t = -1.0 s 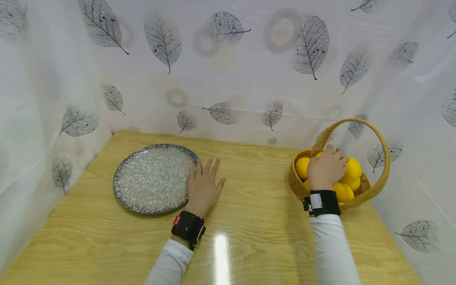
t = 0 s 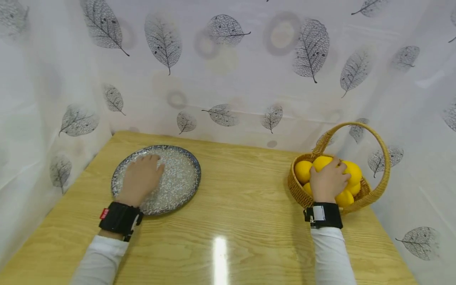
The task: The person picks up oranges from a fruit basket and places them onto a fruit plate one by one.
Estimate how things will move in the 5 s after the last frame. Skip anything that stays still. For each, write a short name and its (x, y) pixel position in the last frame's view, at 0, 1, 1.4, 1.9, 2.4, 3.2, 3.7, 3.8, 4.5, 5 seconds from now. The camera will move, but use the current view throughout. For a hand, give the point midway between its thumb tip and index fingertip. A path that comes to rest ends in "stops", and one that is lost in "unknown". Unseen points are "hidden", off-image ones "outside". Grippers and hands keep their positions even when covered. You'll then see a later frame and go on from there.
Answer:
speckled gray plate: (156, 180) (156, 180) (157, 180) (175, 182) (199, 188) (223, 195) (232, 198) stops
yellow-orange citrus fruit: (324, 169) (324, 169) (325, 169) (324, 169) (324, 169) (324, 169) (324, 169) (324, 169) (323, 168) (315, 158)
left hand: (159, 162) (118, 172) (120, 171) (140, 168) (165, 171) (187, 178) (194, 183) stops
right hand: (326, 162) (324, 162) (324, 162) (324, 162) (324, 162) (324, 162) (324, 163) (324, 163) (324, 164) (314, 155)

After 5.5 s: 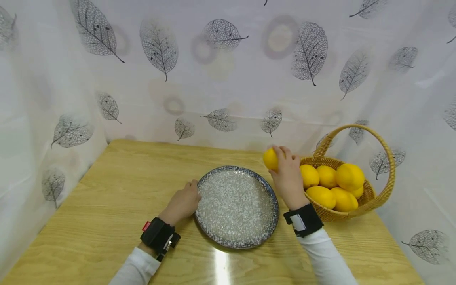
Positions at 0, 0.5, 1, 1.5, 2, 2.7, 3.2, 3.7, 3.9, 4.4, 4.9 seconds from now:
yellow-orange citrus fruit: (274, 159) (234, 172) (225, 175) (225, 172) (226, 172) stops
right hand: (272, 159) (231, 172) (223, 175) (222, 174) (222, 173) (222, 173) (221, 175) (224, 174) (224, 174) (226, 173) (254, 158)

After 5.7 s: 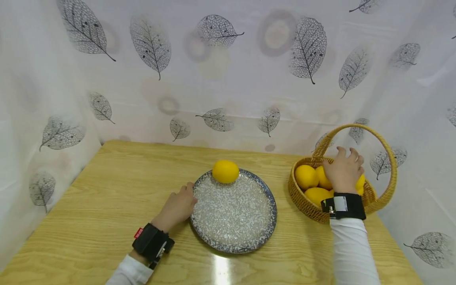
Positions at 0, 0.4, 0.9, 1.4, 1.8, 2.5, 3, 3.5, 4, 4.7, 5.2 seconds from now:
yellow-orange citrus fruit: (351, 177) (352, 177) (349, 177) (345, 176) (338, 173) (317, 160) (311, 156) (305, 157) (300, 157) (291, 161) (281, 165)
right hand: (333, 154) (347, 164) (342, 169) (341, 172) (336, 168) (318, 155) (311, 152) (305, 153) (298, 154) (288, 159) (277, 165)

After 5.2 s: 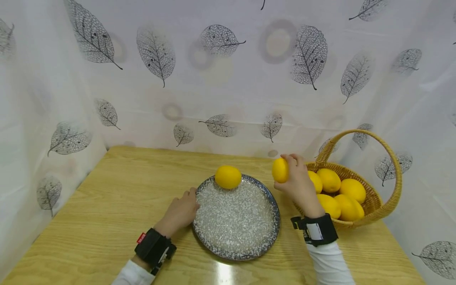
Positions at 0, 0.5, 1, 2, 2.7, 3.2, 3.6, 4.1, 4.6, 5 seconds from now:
yellow-orange citrus fruit: (283, 169) (271, 175) (258, 181) (250, 185) stops
right hand: (279, 169) (267, 175) (255, 183) (248, 185) (249, 185) (248, 185) (248, 185) (248, 184) (249, 174) (270, 164)

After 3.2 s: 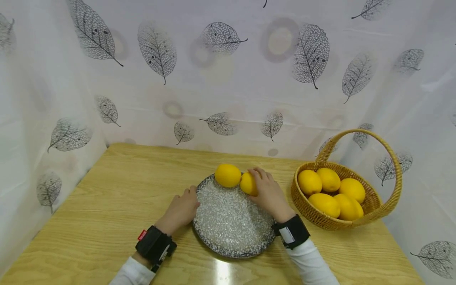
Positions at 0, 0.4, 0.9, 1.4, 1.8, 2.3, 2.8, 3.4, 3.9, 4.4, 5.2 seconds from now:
yellow-orange citrus fruit: (310, 182) (310, 182) (310, 182) (310, 182) (310, 182) (310, 182) (309, 181) (308, 182) (308, 180) (307, 177) (295, 169)
right hand: (249, 184) (249, 184) (248, 183) (249, 172) (271, 163) (298, 168) (305, 176) (302, 180) (303, 178) (303, 175) (293, 168)

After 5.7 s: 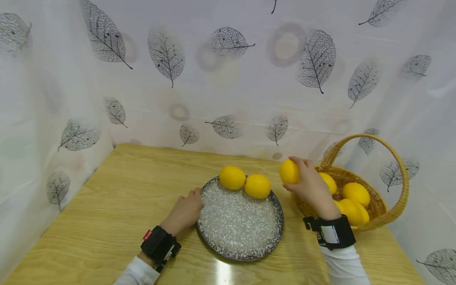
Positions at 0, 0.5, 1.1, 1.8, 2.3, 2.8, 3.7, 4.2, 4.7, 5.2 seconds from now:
yellow-orange citrus fruit: (290, 173) (271, 170) (252, 173) (229, 182) (216, 196) (214, 198) (215, 199) (214, 195) (217, 195) (218, 194)
right hand: (287, 171) (268, 168) (248, 170) (224, 181) (211, 194) (211, 195) (216, 200) (214, 196) stops

